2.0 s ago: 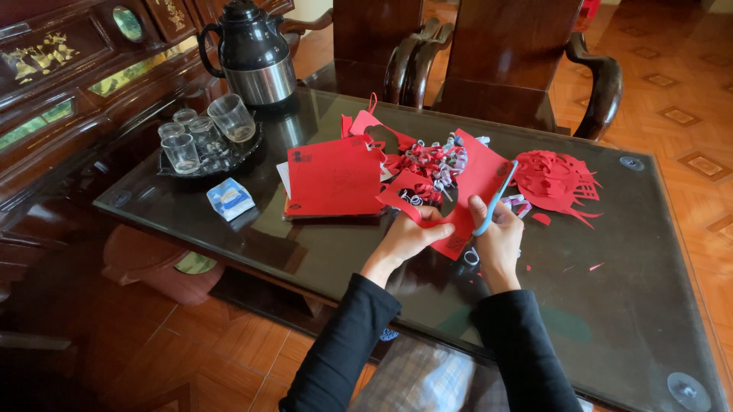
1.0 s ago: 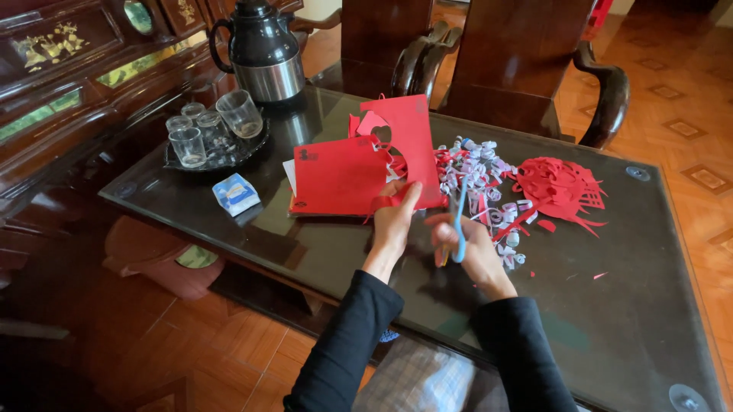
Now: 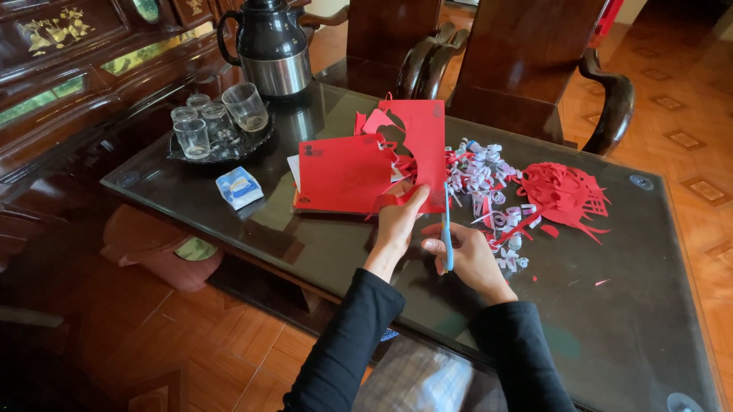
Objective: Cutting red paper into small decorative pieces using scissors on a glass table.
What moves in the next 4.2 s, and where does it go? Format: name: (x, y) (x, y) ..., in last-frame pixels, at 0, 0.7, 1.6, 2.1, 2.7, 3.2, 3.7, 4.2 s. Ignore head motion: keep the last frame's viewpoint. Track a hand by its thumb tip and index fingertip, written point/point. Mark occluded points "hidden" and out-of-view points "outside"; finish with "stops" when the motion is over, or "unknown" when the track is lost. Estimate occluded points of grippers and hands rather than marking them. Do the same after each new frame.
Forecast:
blue-handled scissors: (448, 227) (451, 226) (460, 221) (465, 220) (471, 218) (474, 215) (481, 214) (484, 213)
red paper sheet with curved cutout: (428, 152) (435, 157) (443, 174) (450, 172) (457, 176) (461, 176) (468, 187) (470, 195)
left hand: (428, 187)/(422, 196) (434, 187)/(429, 197) (442, 195)/(433, 200) (449, 204)/(439, 208) (452, 209)/(444, 214) (449, 212)/(444, 218) (454, 227)/(448, 227) (455, 235)/(451, 235)
right hand: (421, 243)/(425, 238) (419, 240)/(433, 254) (430, 235)/(444, 253) (436, 228)/(447, 250) (439, 224)/(449, 247) (444, 222)/(452, 246) (453, 216)/(459, 243) (456, 216)/(463, 235)

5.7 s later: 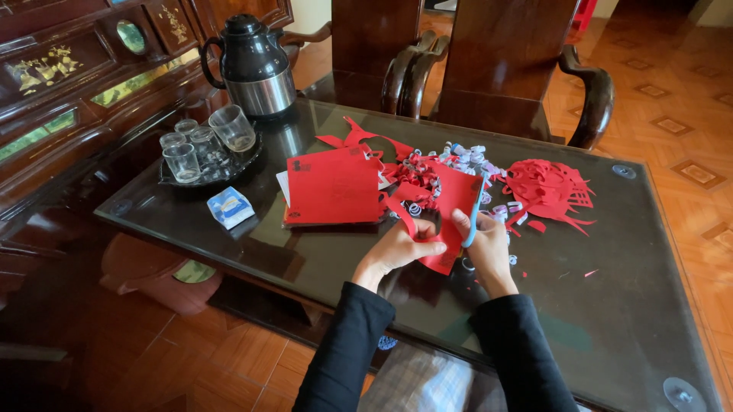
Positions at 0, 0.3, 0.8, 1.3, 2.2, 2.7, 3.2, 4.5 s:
blue-handled scissors: (475, 212) (481, 211) (487, 209) (446, 225) (433, 237) (432, 236) (432, 235) (446, 226)
red paper sheet with curved cutout: (454, 211) (456, 215) (458, 198) (401, 167) (404, 167) (405, 166) (404, 165) (427, 176)
left hand: (445, 252)/(430, 253) (446, 255)/(431, 255) (444, 238)/(432, 239) (409, 198)/(402, 205) (410, 201)/(402, 212) (411, 201)/(404, 212) (411, 200)/(405, 210) (427, 213)/(420, 220)
right hand: (453, 213)/(458, 234) (460, 208)/(462, 232) (465, 203)/(464, 227) (425, 238)/(427, 226) (408, 252)/(411, 247) (408, 252)/(413, 249) (409, 255)/(415, 248) (420, 237)/(435, 257)

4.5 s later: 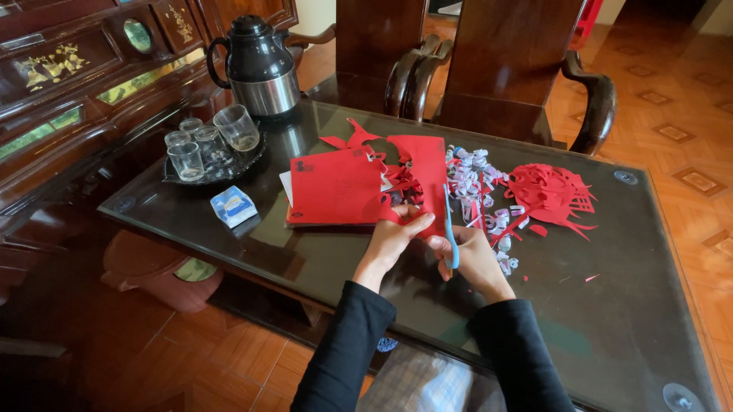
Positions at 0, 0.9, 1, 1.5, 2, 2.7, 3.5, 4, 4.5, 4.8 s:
blue-handled scissors: (449, 228) (451, 226) (450, 226) (455, 223) (461, 222) (464, 219) (478, 216) (464, 221) (442, 237) (438, 237)
red paper sheet with curved cutout: (431, 179) (435, 184) (434, 184) (440, 189) (446, 198) (449, 201) (455, 222) (420, 179) (411, 174) (412, 176)
thin red paper strips: hidden hidden hidden hidden hidden hidden (470, 284) (459, 283) (446, 293) (447, 294)
left hand: (430, 215)/(423, 222) (434, 222)/(427, 228) (434, 222)/(427, 228) (441, 228)/(430, 233) (442, 242)/(435, 242) (448, 249)/(436, 250) (454, 262)/(438, 261) (423, 211)/(417, 215) (421, 202)/(412, 213) (420, 202)/(412, 213)
right hand: (423, 239)/(438, 259) (426, 233)/(437, 255) (426, 233)/(437, 256) (429, 228)/(440, 250) (436, 225)/(440, 247) (441, 225)/(447, 245) (458, 215)/(460, 235) (437, 225)/(442, 232) (415, 249)/(419, 257) (413, 253)/(416, 257)

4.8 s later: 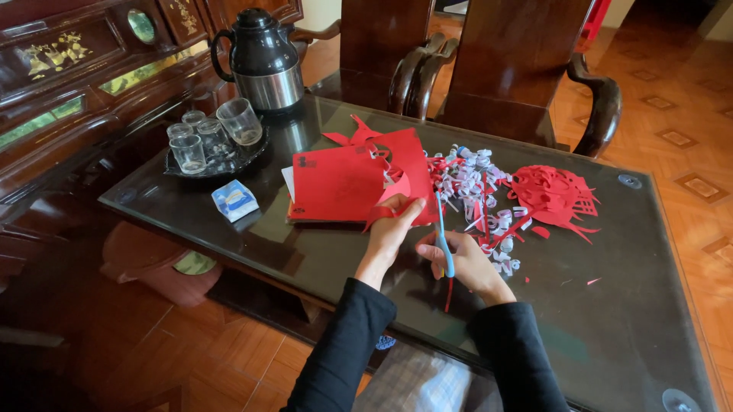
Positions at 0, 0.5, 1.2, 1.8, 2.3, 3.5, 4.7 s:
blue-handled scissors: (442, 236) (440, 237) (443, 233) (442, 232) (448, 229) (462, 222) (470, 217)
red paper sheet with curved cutout: (417, 174) (419, 175) (425, 194) (425, 194) (432, 197) (449, 200) (457, 206)
thin red paper strips: (449, 293) (449, 294) hidden hidden (474, 294) stops
left hand: (424, 200)/(416, 211) (423, 203)/(416, 214) (430, 209)/(421, 218) (434, 210)/(422, 220) (440, 221)/(428, 229) (447, 244)/(441, 246) (453, 262)/(439, 261)
right hand: (416, 251)/(419, 255) (415, 254)/(419, 256) (419, 249)/(431, 264) (417, 244)/(433, 266) (424, 236)/(435, 260) (441, 225)/(441, 248) (448, 220)/(454, 244)

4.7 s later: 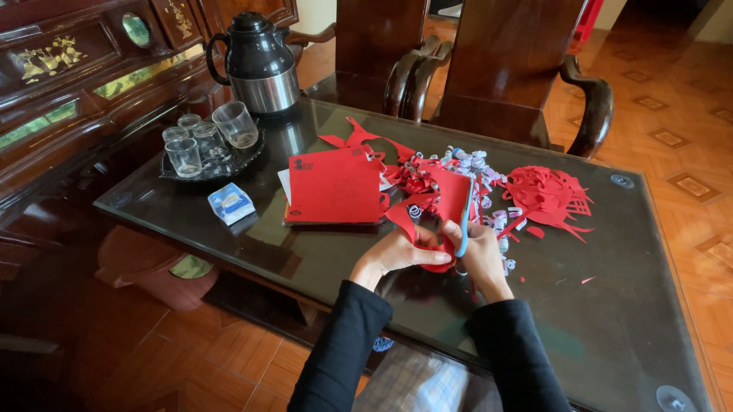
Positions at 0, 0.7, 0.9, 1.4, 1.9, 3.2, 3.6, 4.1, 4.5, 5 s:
blue-handled scissors: (466, 217) (473, 215) (467, 218) (436, 240) (433, 240) (438, 236) (438, 235) (441, 233) (442, 232) (445, 228)
red paper sheet with curved cutout: (452, 207) (453, 205) (427, 186) (408, 176) (410, 176) (419, 181) (419, 178) (426, 184) (427, 184) (432, 185)
thin red paper strips: (473, 291) (441, 270) (439, 271) hidden hidden hidden hidden hidden hidden hidden
left hand: (450, 262)/(436, 262) (452, 249)/(442, 247) (436, 217)/(429, 217) (417, 205)/(410, 213) (419, 208)/(412, 216) (430, 214)/(421, 223) (430, 214)/(421, 222) (429, 220)/(421, 226) (431, 219)/(423, 227) (436, 225)/(428, 231)
right hand: (444, 221)/(451, 245) (448, 216)/(454, 240) (445, 217)/(446, 240) (413, 254)/(411, 252) (409, 256)/(410, 255) (414, 251)/(427, 262) (414, 251)/(428, 265) (418, 243)/(431, 263) (418, 242)/(430, 263) (422, 237)/(431, 258)

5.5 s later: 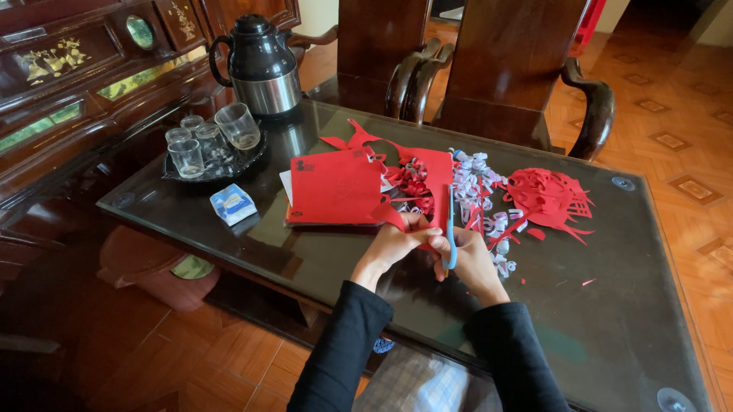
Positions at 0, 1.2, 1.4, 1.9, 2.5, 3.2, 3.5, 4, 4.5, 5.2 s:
blue-handled scissors: (450, 228) (457, 225) (460, 224) (465, 221) (470, 219) (479, 217) (460, 224) (440, 238) (457, 237) (486, 230)
red paper sheet with curved cutout: (439, 190) (447, 198) (448, 201) (453, 208) (456, 218) (463, 212) (419, 184) (413, 193) (407, 194) (428, 206)
thin red paper strips: hidden (439, 275) (439, 275) hidden hidden hidden (440, 273) (439, 290) (453, 249) (454, 251)
left hand: (442, 234)/(434, 237) (449, 249)/(442, 251) (443, 246)/(437, 248) (445, 258)/(435, 258) (448, 266)/(433, 264) (448, 258)/(435, 257) (424, 211)/(420, 212) (415, 204)/(410, 211) (409, 201)/(404, 210) (428, 212)/(424, 214)
right hand: (425, 235)/(433, 257) (433, 230)/(437, 248) (436, 228)/(437, 249) (441, 225)/(450, 245) (446, 219)/(454, 242) (458, 215)/(456, 232) (436, 232)/(435, 233) (413, 245)/(413, 252) (418, 233)/(477, 182) (450, 222)/(507, 187)

